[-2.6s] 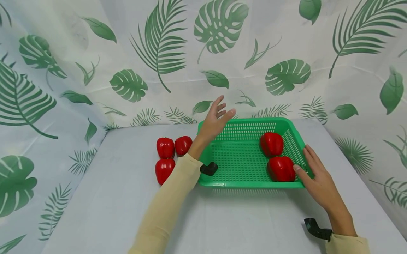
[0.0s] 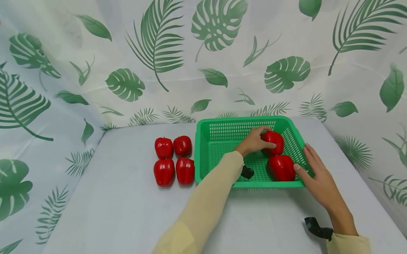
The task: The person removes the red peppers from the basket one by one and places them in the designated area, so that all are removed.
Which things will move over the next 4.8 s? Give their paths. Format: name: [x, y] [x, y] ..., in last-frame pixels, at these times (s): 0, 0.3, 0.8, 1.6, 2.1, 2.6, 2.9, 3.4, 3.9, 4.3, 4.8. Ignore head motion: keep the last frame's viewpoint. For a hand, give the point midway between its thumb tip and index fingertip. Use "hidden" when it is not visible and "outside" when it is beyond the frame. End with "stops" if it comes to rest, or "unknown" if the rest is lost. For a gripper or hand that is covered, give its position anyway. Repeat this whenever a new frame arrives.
red bell pepper: [273, 143] [269, 143] [259, 140] [244, 133] [236, 127] [219, 121] [206, 120] [184, 123] [161, 130] [147, 135] [141, 145]
left hand: [280, 138] [276, 137] [267, 133] [252, 125] [241, 119] [224, 113] [211, 112] [188, 115] [164, 121] [151, 126] [144, 137]

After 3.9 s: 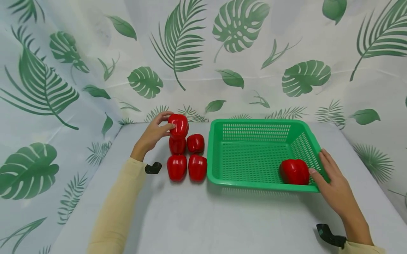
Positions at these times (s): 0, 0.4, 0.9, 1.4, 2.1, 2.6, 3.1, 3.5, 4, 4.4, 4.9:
red bell pepper: [178, 126] [164, 131] [157, 140] [160, 144] stops
left hand: [181, 119] [167, 123] [160, 133] [164, 138] [168, 120] [196, 108] [223, 103] [250, 110] [281, 120] [297, 135] [306, 156]

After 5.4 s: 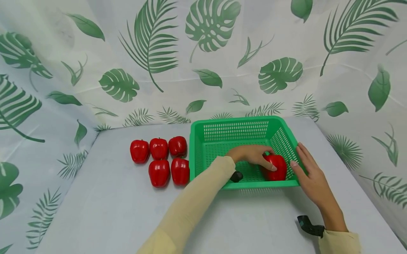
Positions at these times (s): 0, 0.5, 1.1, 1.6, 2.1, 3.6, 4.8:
red bell pepper: [274, 168] [266, 156] [256, 148] [243, 142] [227, 138] [153, 145] [137, 171]
left hand: [281, 163] [274, 150] [262, 141] [248, 135] [231, 130] [153, 136] [139, 163]

